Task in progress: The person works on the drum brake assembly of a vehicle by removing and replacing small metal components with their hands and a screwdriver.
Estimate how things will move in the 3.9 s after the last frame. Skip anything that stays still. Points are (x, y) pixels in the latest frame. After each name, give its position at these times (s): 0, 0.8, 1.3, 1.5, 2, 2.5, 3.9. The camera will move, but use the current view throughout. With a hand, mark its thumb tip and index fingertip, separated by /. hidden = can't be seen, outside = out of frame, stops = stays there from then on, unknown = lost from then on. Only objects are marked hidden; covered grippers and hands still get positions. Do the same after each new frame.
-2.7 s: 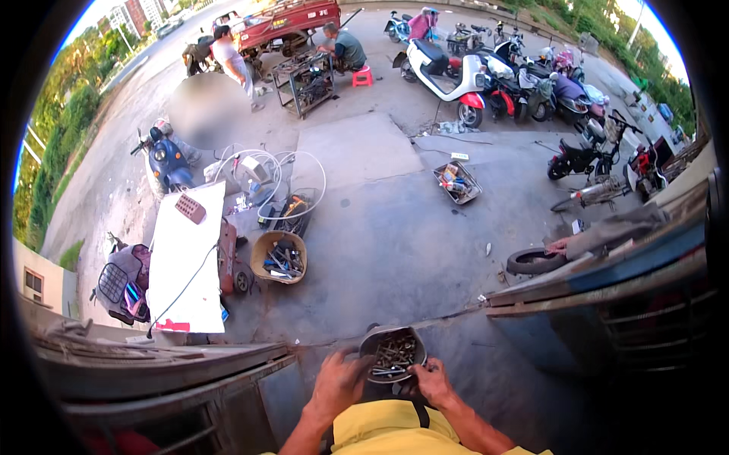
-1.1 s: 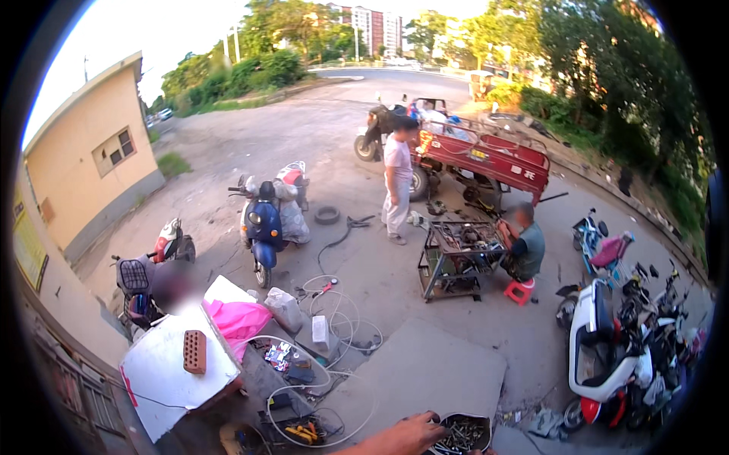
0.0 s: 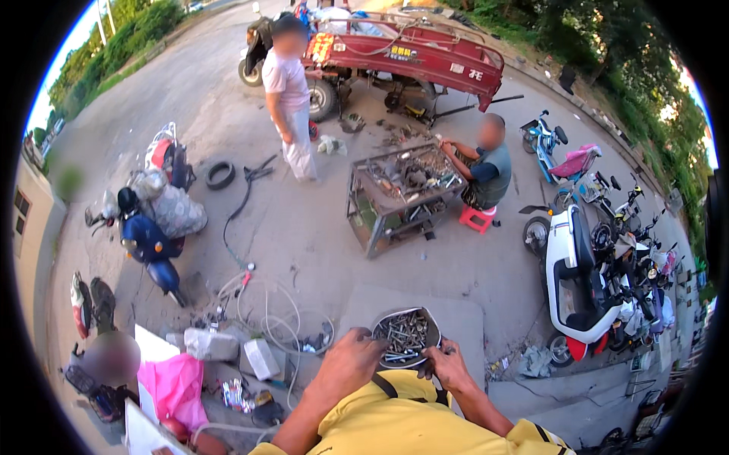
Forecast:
metal bowl of bolts: (406, 337) (304, 185) (311, 129) (316, 114) (361, 114) (388, 106) (396, 154)
left hand: (377, 357)/(384, 344) (283, 188)/(287, 182) (290, 134)/(297, 130) (298, 118)/(303, 115) (340, 103)/(347, 100) (360, 87)/(366, 87) (367, 122)/(371, 123)
right hand: (424, 350)/(421, 353) (316, 199)/(316, 205) (318, 140)/(318, 145) (323, 126)/(321, 132) (363, 129)/(360, 131) (387, 120)/(387, 124) (396, 163)/(396, 165)

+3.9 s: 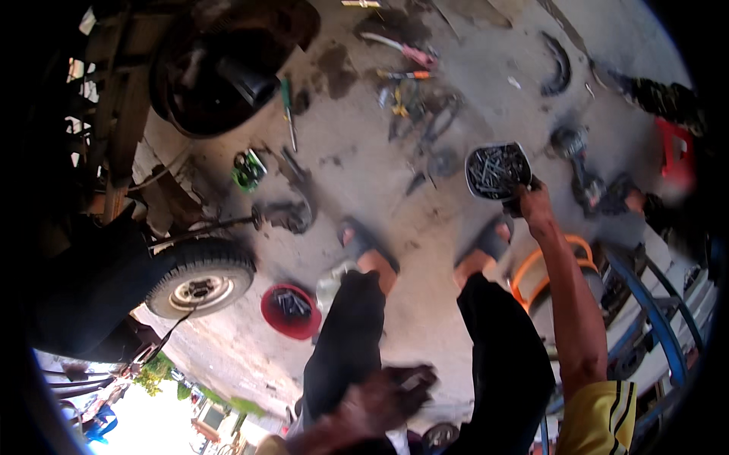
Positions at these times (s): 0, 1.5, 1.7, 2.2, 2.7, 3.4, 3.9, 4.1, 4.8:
metal bowl of bolts: (498, 171) (485, 138) stops
thin silver bolt: hidden hidden hidden hidden hidden hidden hidden (436, 136) (238, 112)
left hand: (416, 384)/(415, 356) (218, 117)/(192, 108) (223, 102)/(195, 94) (221, 117)/(208, 99) (211, 124)/(210, 107) (194, 114)/(189, 96) (214, 118)/(180, 96) (213, 118)/(182, 98) (209, 114)/(188, 96)
right hand: (515, 185)/(510, 178) (358, 48)/(374, 19) (466, 81)/(473, 55) (509, 143)/(512, 129) (483, 138)/(473, 131) (484, 140)/(479, 131) (490, 148)/(486, 135) (446, 146)/(449, 133) (251, 121)/(244, 112)

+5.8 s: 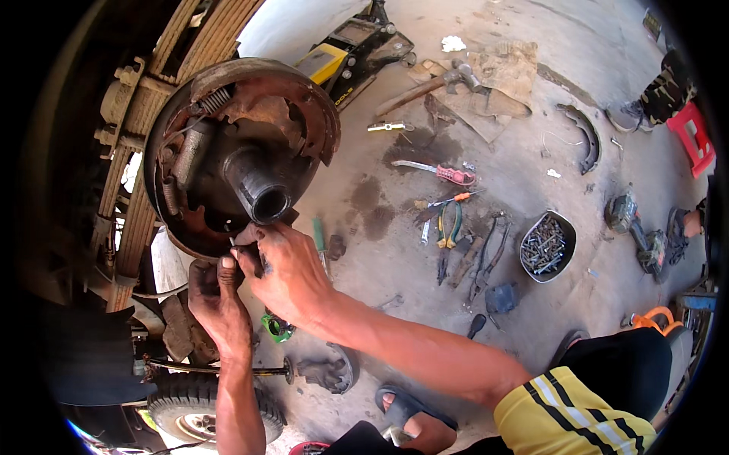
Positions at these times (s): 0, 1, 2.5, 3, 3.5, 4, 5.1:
left hand: (226, 259)/(223, 252) (227, 259)/(220, 243) (231, 264)/(195, 233) (232, 264)/(210, 223) (203, 226)/(220, 198) (222, 193)/(233, 181) (233, 188)/(241, 177)
right hand: (246, 254)/(249, 242) (249, 257)/(257, 253) (249, 261)/(256, 247) (255, 257)/(252, 238) (249, 240)/(254, 234) (261, 256)/(258, 235) (279, 253)/(246, 231)

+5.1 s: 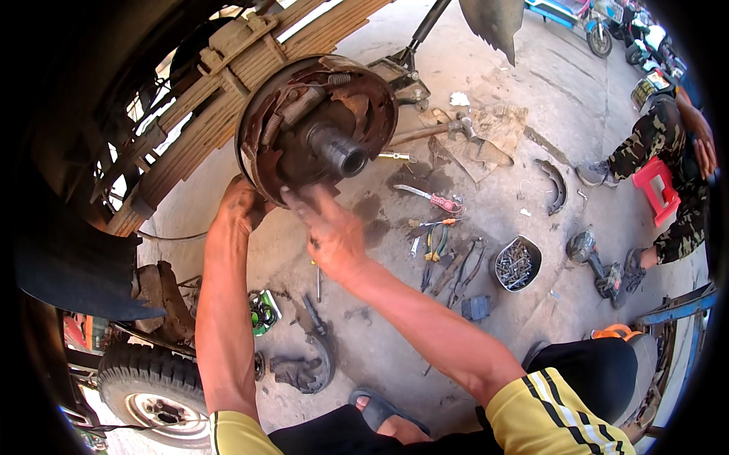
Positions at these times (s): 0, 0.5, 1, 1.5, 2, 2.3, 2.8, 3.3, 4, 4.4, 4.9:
left hand: (271, 164)/(278, 158) (258, 165)/(268, 160) (255, 167)/(262, 157) (247, 158)/(253, 151) (250, 159)/(254, 151) (251, 163)/(254, 155) (245, 168)/(254, 163) (252, 160)/(266, 156) (265, 171)/(268, 159) (268, 169)/(276, 166) (271, 162)/(273, 159)
right hand: (310, 223)/(291, 194) (300, 227)/(285, 196) (295, 237)/(281, 203) (291, 239)/(281, 205) (299, 237)/(298, 212) (315, 209)/(322, 204) (318, 189)/(304, 191) (319, 187)/(310, 188) (323, 184)/(315, 184) (325, 189)/(319, 188) (330, 192)/(330, 191)

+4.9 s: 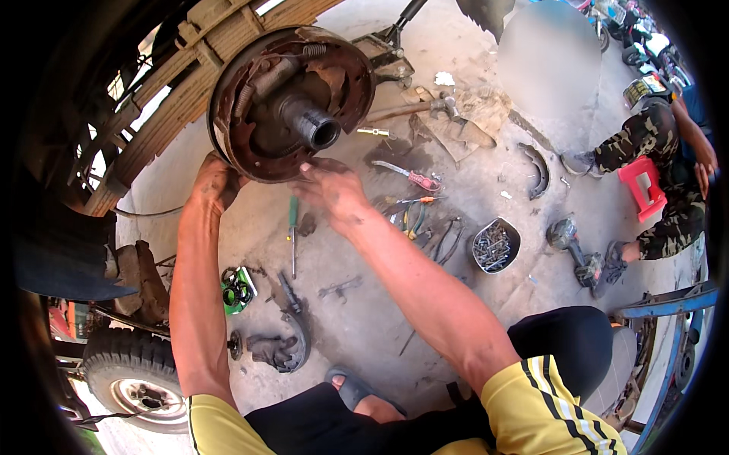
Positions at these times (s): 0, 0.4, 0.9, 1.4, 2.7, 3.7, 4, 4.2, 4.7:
left hand: (244, 136)/(248, 133) (244, 145)/(251, 137) (253, 149)/(259, 141) (250, 147)/(254, 141) (246, 151)/(252, 147) (242, 140)/(251, 136) (240, 136)/(249, 134) (241, 131)/(249, 127) (242, 140)/(248, 133)
right hand: (303, 166)/(304, 165) (307, 164)/(304, 162) (308, 160)/(305, 159) (308, 160)/(302, 160) (283, 168)/(276, 165) (284, 167)/(274, 171) (279, 171)/(273, 173) (270, 171)/(266, 172) (271, 172)/(266, 173)

